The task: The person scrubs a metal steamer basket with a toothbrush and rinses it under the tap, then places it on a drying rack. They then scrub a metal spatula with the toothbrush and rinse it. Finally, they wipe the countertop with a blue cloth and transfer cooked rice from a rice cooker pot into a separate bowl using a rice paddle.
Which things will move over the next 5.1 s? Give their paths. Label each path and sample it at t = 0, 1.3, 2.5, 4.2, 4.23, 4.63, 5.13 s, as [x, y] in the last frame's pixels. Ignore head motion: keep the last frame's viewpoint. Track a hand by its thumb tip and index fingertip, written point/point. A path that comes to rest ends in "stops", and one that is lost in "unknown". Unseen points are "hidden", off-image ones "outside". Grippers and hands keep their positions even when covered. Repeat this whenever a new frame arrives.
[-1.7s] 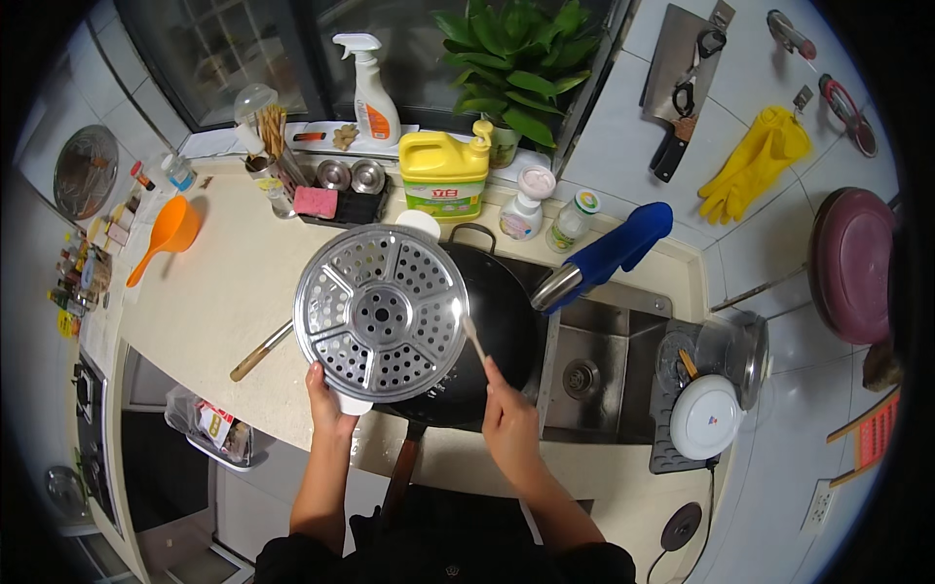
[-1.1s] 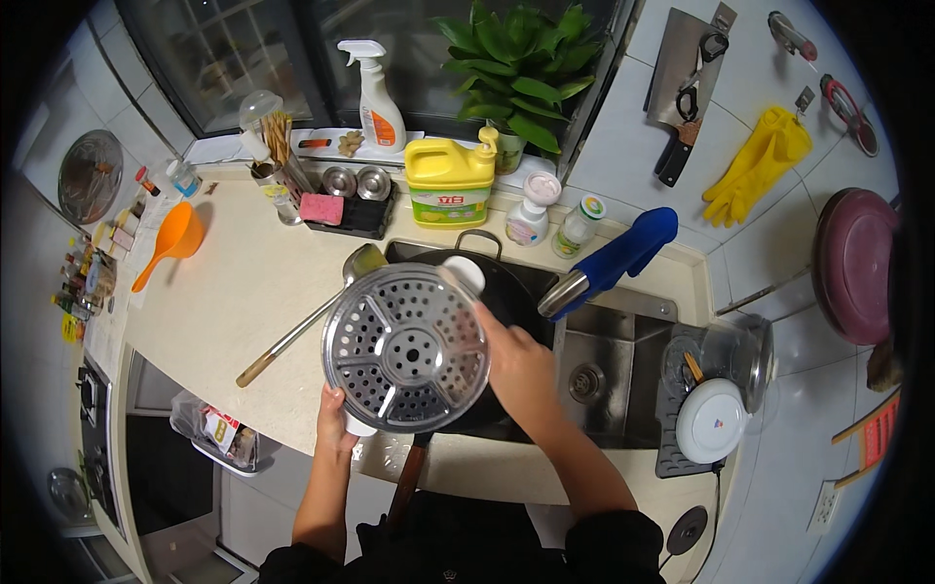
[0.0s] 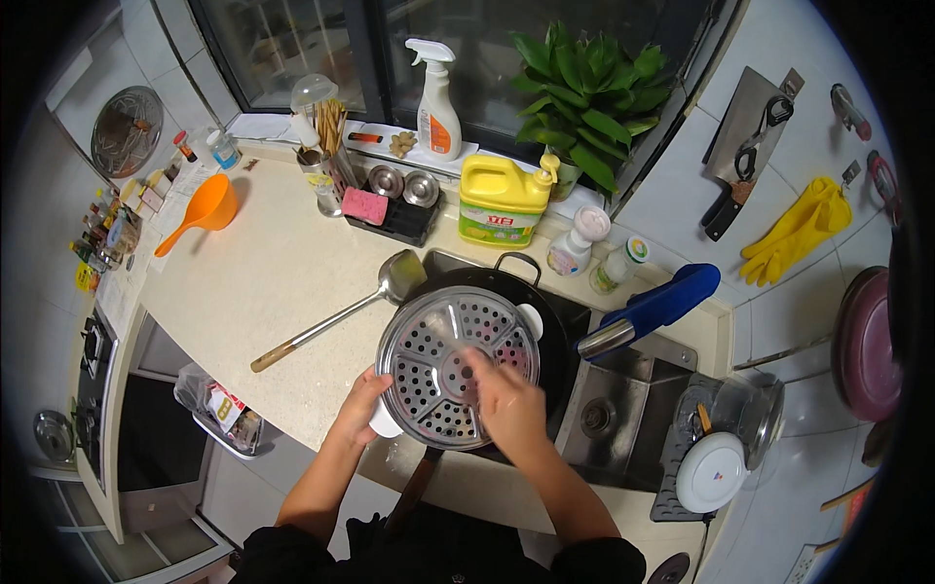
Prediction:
perforated metal steamer basket: [459, 368] [455, 361] [440, 353] [462, 397] [460, 396] [460, 401] [425, 392]
beige toothbrush: [459, 345] [430, 412] [449, 434] [477, 353] [494, 346] [472, 349] [521, 372]
left hand: [391, 375]/[404, 365] [371, 369]/[397, 364] [358, 374]/[385, 365] [380, 414]/[403, 394] [380, 414]/[402, 394] [386, 420]/[400, 397] [341, 408]/[371, 392]
right hand: [482, 379]/[470, 352] [468, 444]/[449, 417] [487, 465]/[473, 442] [505, 397]/[498, 366] [509, 396]/[502, 364] [505, 404]/[487, 369] [543, 415]/[536, 383]

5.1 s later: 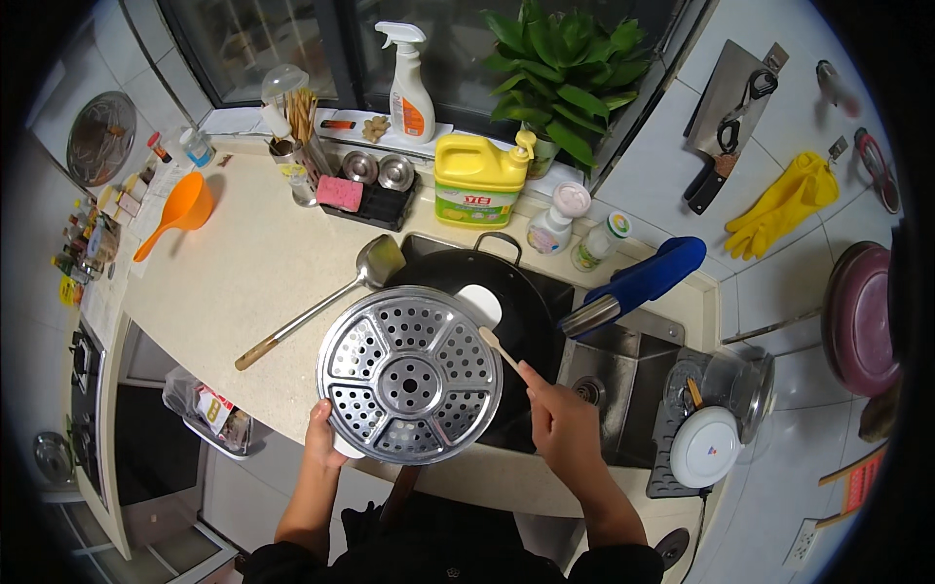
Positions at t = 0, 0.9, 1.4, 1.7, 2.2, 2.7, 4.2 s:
perforated metal steamer basket: [409, 378] [413, 381] [412, 380] [410, 381] [402, 379] [401, 382] [435, 393]
beige toothbrush: [504, 353] [482, 339] [452, 372] [455, 372] [470, 351] [480, 345] [442, 332]
left hand: [325, 400]/[355, 382] [327, 401]/[357, 384] [328, 408]/[355, 388] [326, 411]/[352, 389] [315, 407]/[341, 387] [315, 402]/[341, 385] [340, 421]/[368, 387]
right hand: [530, 397]/[520, 364] [518, 387]/[501, 350] [497, 415]/[478, 377] [491, 416]/[472, 381] [505, 402]/[489, 371] [515, 390]/[503, 359] [517, 376]/[479, 335]

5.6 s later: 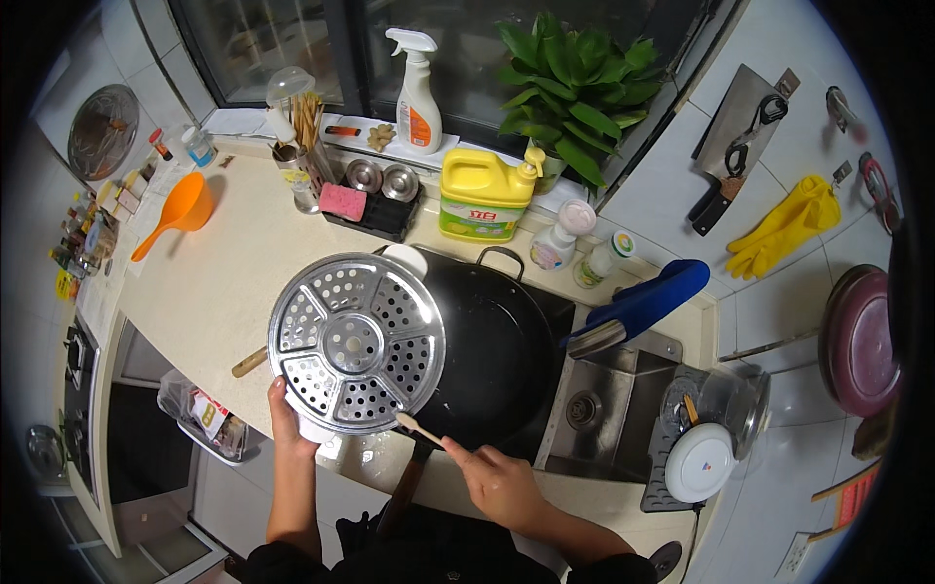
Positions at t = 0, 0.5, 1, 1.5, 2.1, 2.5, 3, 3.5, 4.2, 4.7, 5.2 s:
perforated metal steamer basket: [355, 345] [366, 340] [383, 321] [410, 319] [395, 333] [400, 340] [450, 369] [417, 382] [418, 427] [410, 444] [406, 450]
beige toothbrush: [427, 434] [506, 364] [422, 408] [411, 415] [512, 362] [498, 379] [507, 449] [544, 371] [405, 335] [408, 329] [398, 329]
left hand: [278, 376]/[304, 359] [286, 379]/[308, 360] [306, 358]/[331, 346] [328, 355]/[356, 344] [309, 378]/[335, 353] [369, 420]/[359, 384] [408, 439]/[383, 395] [332, 401]/[347, 365] [314, 391]/[349, 387] [318, 374]/[343, 387] [317, 358]/[348, 372]
right hand: [473, 459]/[456, 431] [508, 386]/[505, 367] [464, 440]/[451, 412] [448, 443]/[429, 421] [515, 388]/[517, 372] [505, 406]/[503, 393] [504, 424]/[502, 401] [537, 410]/[536, 388] [450, 331]/[439, 323] [447, 318]/[434, 310] [455, 318]/[427, 304]

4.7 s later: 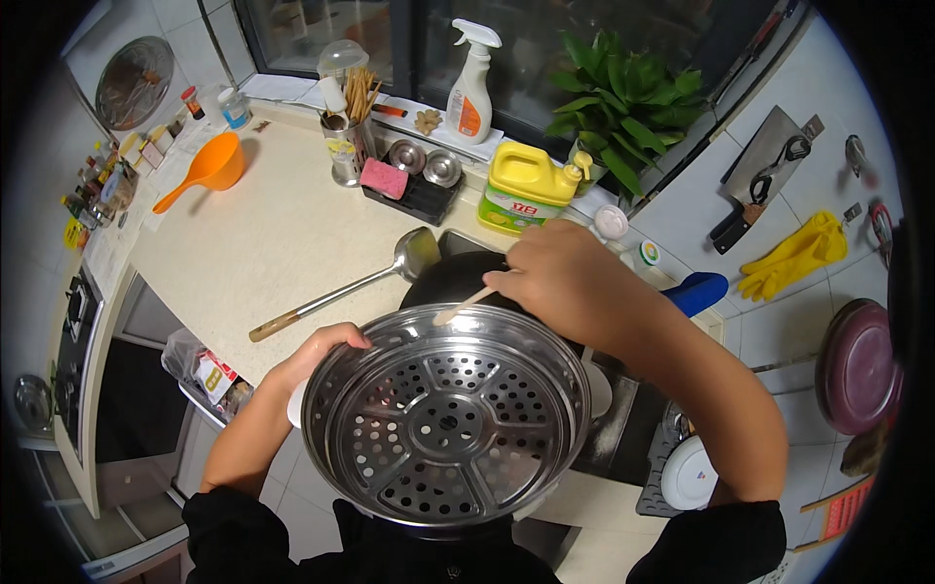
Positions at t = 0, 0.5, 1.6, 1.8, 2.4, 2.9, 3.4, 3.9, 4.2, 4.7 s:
perforated metal steamer basket: [447, 418] [444, 423] [461, 315] [445, 301] [469, 316] [474, 322] [469, 314] [466, 341] [469, 345] [483, 305]
beige toothbrush: [470, 301] [466, 298] [527, 338] [418, 412] [431, 382] [521, 353] [487, 373] [513, 371] [530, 326] [467, 388]
left hand: [361, 339]/[386, 356] [364, 323]/[393, 340] [386, 376]/[411, 347] [366, 383]/[403, 338] [398, 362]/[419, 337] [409, 372]/[393, 329] [403, 367]/[393, 325] [419, 338]/[412, 284] [427, 322]/[440, 267] [432, 312]/[474, 242]
right hand: [510, 294]/[498, 285] [522, 293]/[497, 277] [549, 425]/[541, 380] [466, 447]/[456, 416] [473, 426]/[457, 391] [534, 403]/[524, 372] [522, 406]/[507, 379] [540, 399]/[520, 369] [553, 370]/[541, 344] [498, 417]/[483, 389]

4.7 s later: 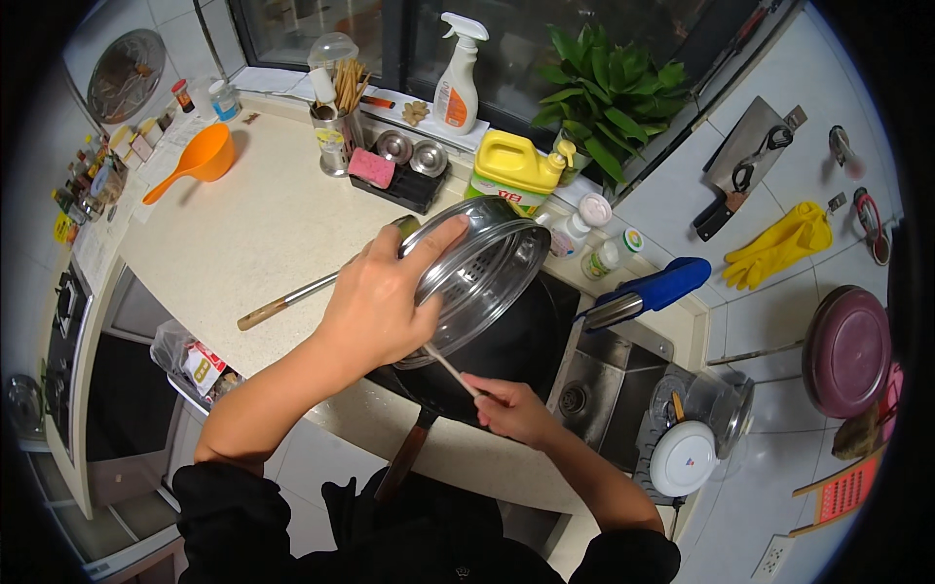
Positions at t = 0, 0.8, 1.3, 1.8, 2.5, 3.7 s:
perforated metal steamer basket: [467, 280] [430, 310] [415, 345] [408, 369] [367, 412] [462, 340]
beige toothbrush: [453, 371] [513, 321] [494, 321] [492, 324] [437, 325] [440, 294]
left hand: [417, 289]/[458, 219] [380, 282]/[408, 228] [373, 287]/[407, 258] [363, 295]/[384, 289] [402, 294]/[405, 314] [398, 264]/[416, 269]
right hand: [485, 399]/[469, 371] [542, 361]/[520, 336] [533, 328]/[517, 324] [524, 336]/[533, 332] [489, 335]/[466, 321] [488, 355]/[456, 315]

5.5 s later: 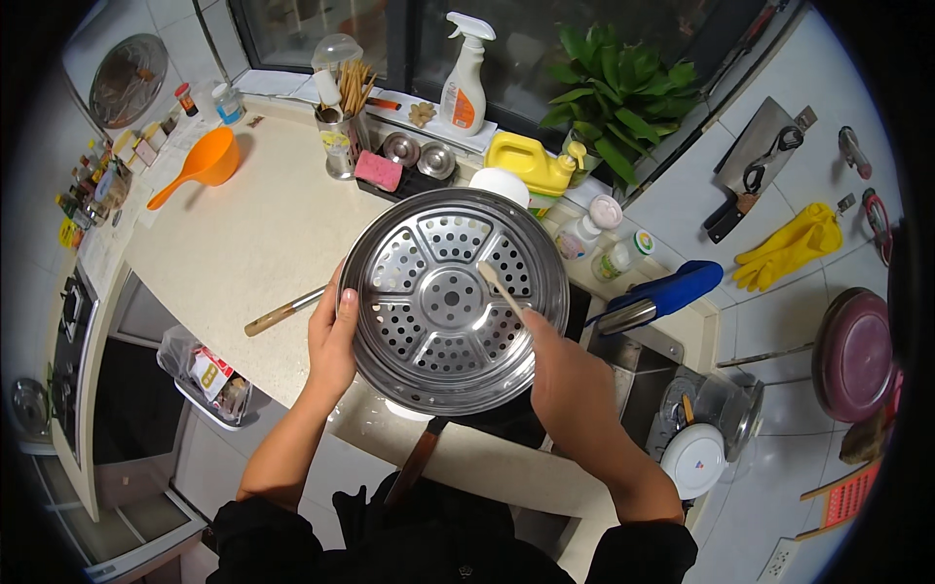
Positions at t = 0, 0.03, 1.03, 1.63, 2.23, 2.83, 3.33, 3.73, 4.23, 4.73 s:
perforated metal steamer basket: [453, 301] [455, 301] [482, 324] [463, 316] [448, 310] [414, 293] [377, 310] [392, 337] [389, 356] [453, 335]
beige toothbrush: [507, 295] [502, 297] [455, 341] [506, 302] [510, 292] [500, 328] [498, 352] [502, 319] [430, 193] [443, 196]
left hand: [352, 288]/[357, 260] [353, 290]/[360, 262] [386, 301]/[392, 276] [374, 304]/[377, 277] [357, 313]/[363, 290] [320, 315]/[326, 295] [309, 326]/[305, 305] [331, 339]/[328, 317] [326, 360]/[323, 339] [392, 338]/[387, 310]
right hand: [538, 367]/[523, 318] [537, 365]/[522, 316] [515, 377]/[481, 349] [547, 357]/[527, 317] [540, 352]/[527, 309] [528, 376]/[530, 340] [510, 374]/[506, 363] [517, 345]/[518, 329] [448, 203]/[447, 202] [504, 341]/[505, 328]

